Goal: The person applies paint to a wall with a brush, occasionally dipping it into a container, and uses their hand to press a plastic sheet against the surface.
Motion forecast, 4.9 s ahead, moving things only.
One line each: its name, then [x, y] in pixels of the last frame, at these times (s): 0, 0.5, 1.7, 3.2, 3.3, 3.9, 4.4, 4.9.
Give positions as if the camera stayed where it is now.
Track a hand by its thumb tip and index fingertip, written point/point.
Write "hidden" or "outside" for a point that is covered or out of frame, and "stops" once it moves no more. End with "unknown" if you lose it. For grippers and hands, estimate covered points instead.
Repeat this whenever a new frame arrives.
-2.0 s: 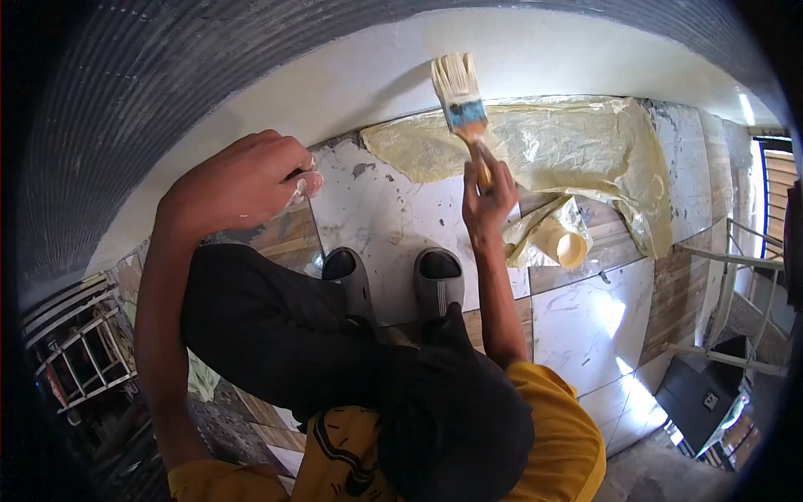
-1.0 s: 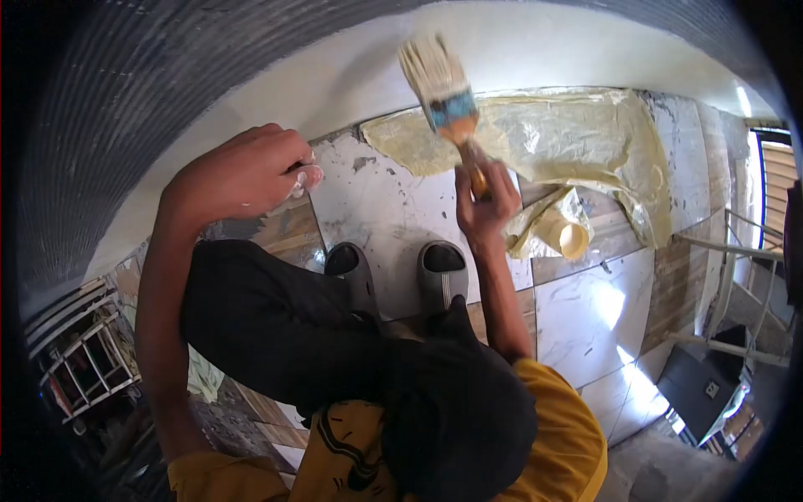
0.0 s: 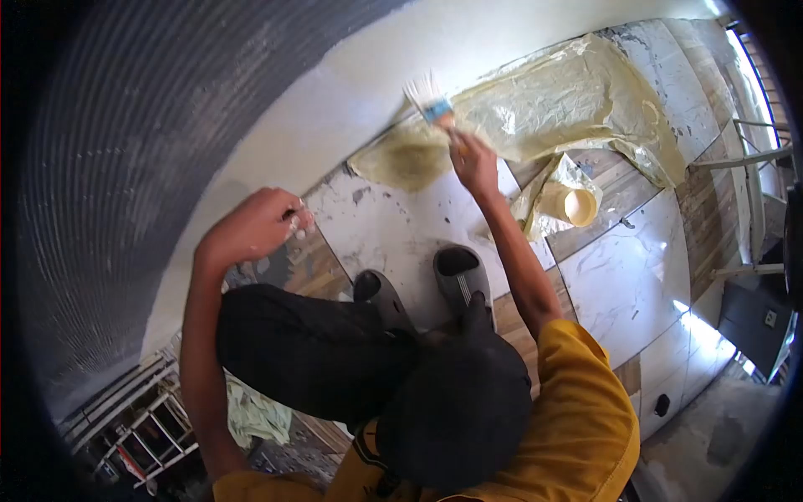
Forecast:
paintbrush with blue ferrule and wooden handle: [439, 114] [467, 128] [451, 140] [599, 238] [598, 238] [592, 234] [591, 248] [436, 147]
left hand: [296, 217]/[298, 223] [308, 220]/[299, 228] [311, 211]/[304, 221] [325, 223]/[317, 224] [323, 215]/[315, 211] [328, 218]/[320, 216] [329, 220]/[322, 219] [325, 227]/[310, 222]
right hand: [454, 147]/[454, 130] [481, 162]/[479, 143] [476, 162]/[470, 172] [608, 271]/[615, 258] [606, 270]/[614, 260] [600, 264]/[607, 256] [600, 275]/[587, 270] [457, 188]/[464, 169]

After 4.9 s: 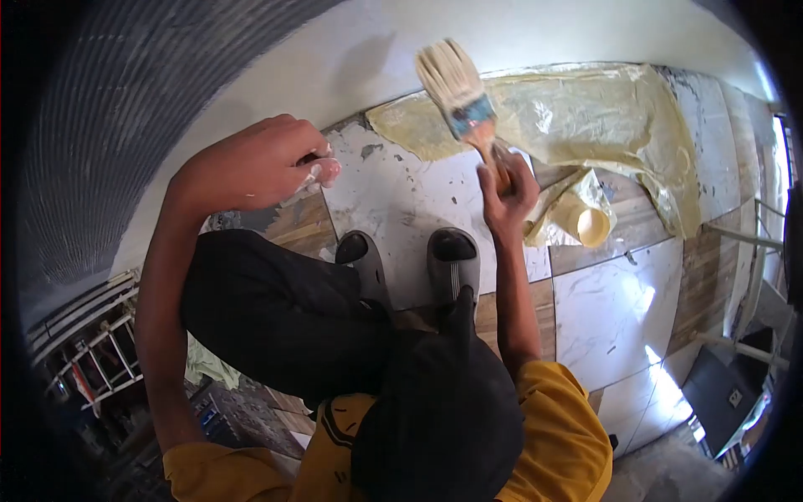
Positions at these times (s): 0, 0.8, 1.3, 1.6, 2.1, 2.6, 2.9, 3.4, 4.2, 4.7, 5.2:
paintbrush with blue ferrule and wooden handle: [472, 118] [422, 73] [470, 114] [468, 105] [507, 109] [452, 105] [423, 111] [493, 100] [490, 99] [434, 118] [420, 126]
left hand: [329, 169]/[311, 161] [311, 162]/[296, 158] [318, 161]/[303, 152] [312, 164]/[298, 155] [320, 174]/[308, 165] [321, 186]/[310, 172] [319, 181]/[308, 170] [320, 183]/[308, 169] [321, 185]/[308, 175] [322, 178]/[308, 167] [311, 178]/[300, 171]
right hand: [482, 168]/[496, 150] [439, 122]/[447, 103] [486, 143]/[478, 149] [483, 127]/[475, 132] [518, 137]/[510, 137] [464, 124]/[456, 130] [445, 139]/[436, 145] [502, 121]/[497, 125] [500, 118]/[494, 126] [461, 138]/[456, 143] [442, 145]/[438, 149]

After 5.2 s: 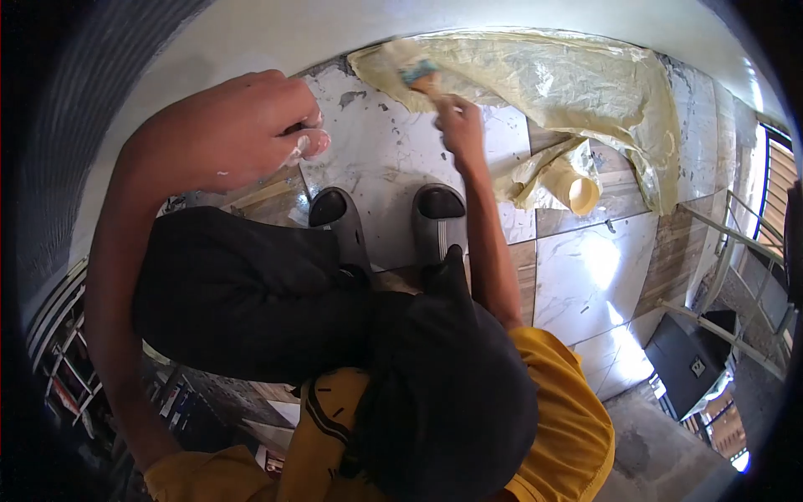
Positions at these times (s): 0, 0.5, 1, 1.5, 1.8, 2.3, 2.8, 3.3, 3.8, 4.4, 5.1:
paintbrush with blue ferrule and wooden handle: [419, 75] [442, 75] [434, 76] [466, 73] [497, 44] [513, 58] [515, 62] [483, 57] [452, 5] [434, 57] [423, 17]
left hand: [314, 140]/[293, 128] [293, 147]/[276, 131] [273, 149]/[254, 132] [271, 156]/[251, 138] [274, 150]/[255, 133] [260, 157]/[244, 139] [257, 154]/[241, 139] [246, 150]/[236, 142] [249, 158]/[236, 155] [250, 163]/[255, 170] [254, 159]/[239, 151]
right hand: [444, 98]/[435, 102] [462, 99]/[450, 109] [453, 106]/[441, 115] [480, 97]/[467, 103] [517, 89]/[496, 88] [532, 96]/[510, 95] [535, 109]/[515, 111] [507, 119]/[495, 107] [451, 71]/[471, 49] [437, 116]/[447, 97] [425, 79]/[433, 58]

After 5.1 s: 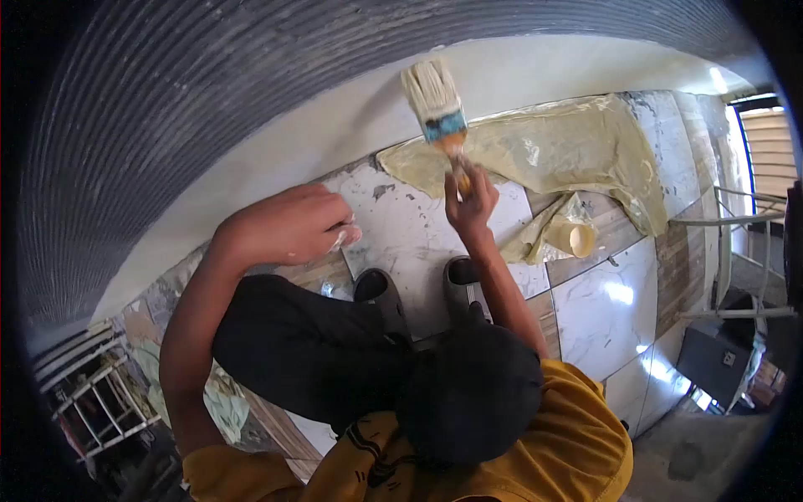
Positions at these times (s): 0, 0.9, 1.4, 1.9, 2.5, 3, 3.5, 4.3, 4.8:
paintbrush with blue ferrule and wooden handle: [445, 128] [445, 145] [465, 147] [472, 130] [464, 123] [482, 171] [437, 121] [463, 161] [454, 172]
left hand: [354, 237]/[334, 232] [354, 240]/[334, 238] [357, 234]/[334, 233] [361, 235]/[342, 234] [360, 231]/[340, 230] [364, 233]/[343, 229] [360, 233]/[339, 231] [370, 231]/[349, 228] [363, 233]/[344, 230]
right hand: [452, 176]/[456, 159] [451, 192]/[461, 178] [468, 195]/[473, 177] [476, 177]/[485, 164] [486, 162]/[476, 159] [494, 207]/[488, 207] [444, 164]/[448, 149] [480, 194]/[475, 189] [467, 201]/[466, 208]

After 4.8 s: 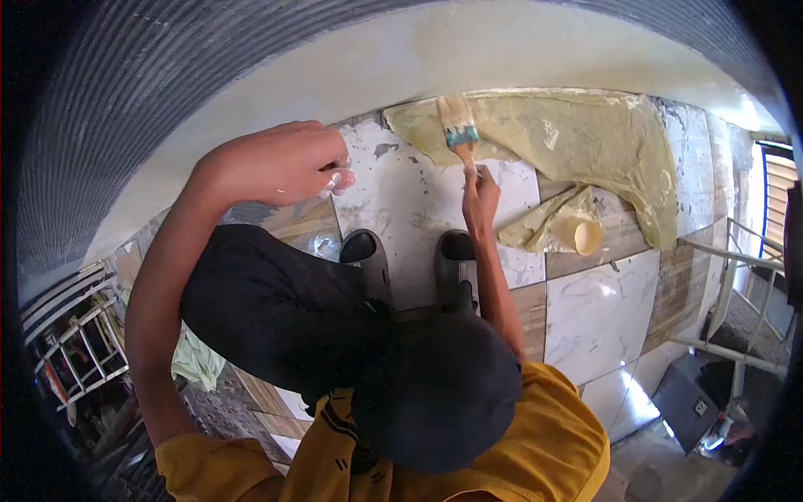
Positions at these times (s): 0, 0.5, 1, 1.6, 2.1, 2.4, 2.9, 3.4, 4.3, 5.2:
paintbrush with blue ferrule and wooden handle: [462, 137] [436, 94] [562, 250] [593, 261] [590, 276] [580, 236] [433, 83] [433, 102] [436, 86] [449, 130]
left hand: [344, 180]/[326, 175] [336, 179]/[314, 179] [345, 178]/[335, 171] [356, 176]/[342, 175] [382, 164]/[368, 161] [375, 189]/[355, 186] [255, 316]/[255, 302] [280, 251]/[272, 244] [260, 226]/[255, 221] [264, 219]/[260, 209]
right hand: [470, 169]/[469, 176] [444, 129]/[444, 142] [559, 290]/[562, 283] [588, 290]/[596, 286] [585, 306]/[579, 304] [574, 268]/[572, 256] [447, 134]/[456, 123] [433, 151]/[447, 138] [435, 133]/[451, 122] [450, 172]/[462, 159]

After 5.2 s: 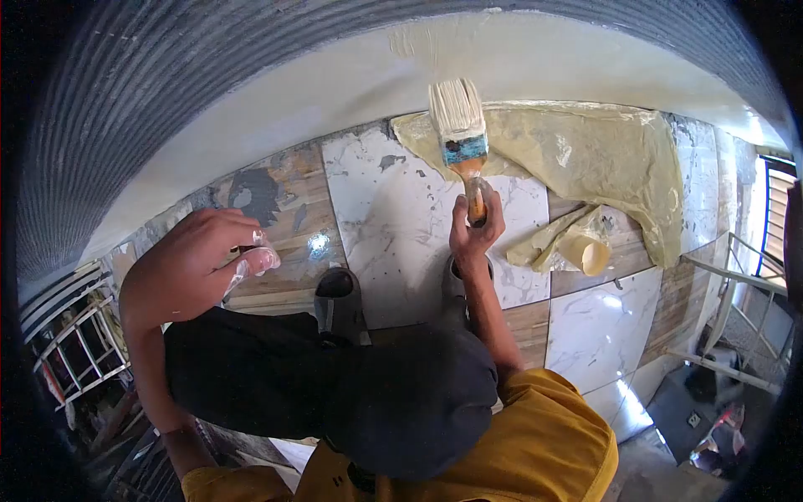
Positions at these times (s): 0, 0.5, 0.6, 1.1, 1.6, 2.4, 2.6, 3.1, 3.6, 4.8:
paintbrush with blue ferrule and wooden handle: [464, 151] [470, 135] [468, 110] [482, 110] [451, 121] [450, 153] [430, 111] [440, 116] [468, 137] [603, 285]
left hand: [265, 264]/[260, 248] [265, 265]/[258, 244] [268, 263]/[263, 240] [280, 250]/[291, 251] [285, 236]/[291, 228] [277, 204]/[265, 207] [280, 201]/[276, 201] [278, 221]/[278, 206] [286, 219]/[288, 209] [410, 162]/[400, 153]
right hand: [463, 197]/[477, 183] [462, 185]/[481, 170] [462, 165]/[481, 150] [475, 174]/[496, 150] [451, 181]/[457, 177] [452, 195]/[467, 175] [432, 164]/[445, 145] [445, 166]/[457, 148] [473, 179]/[481, 164] [601, 314]/[605, 309]

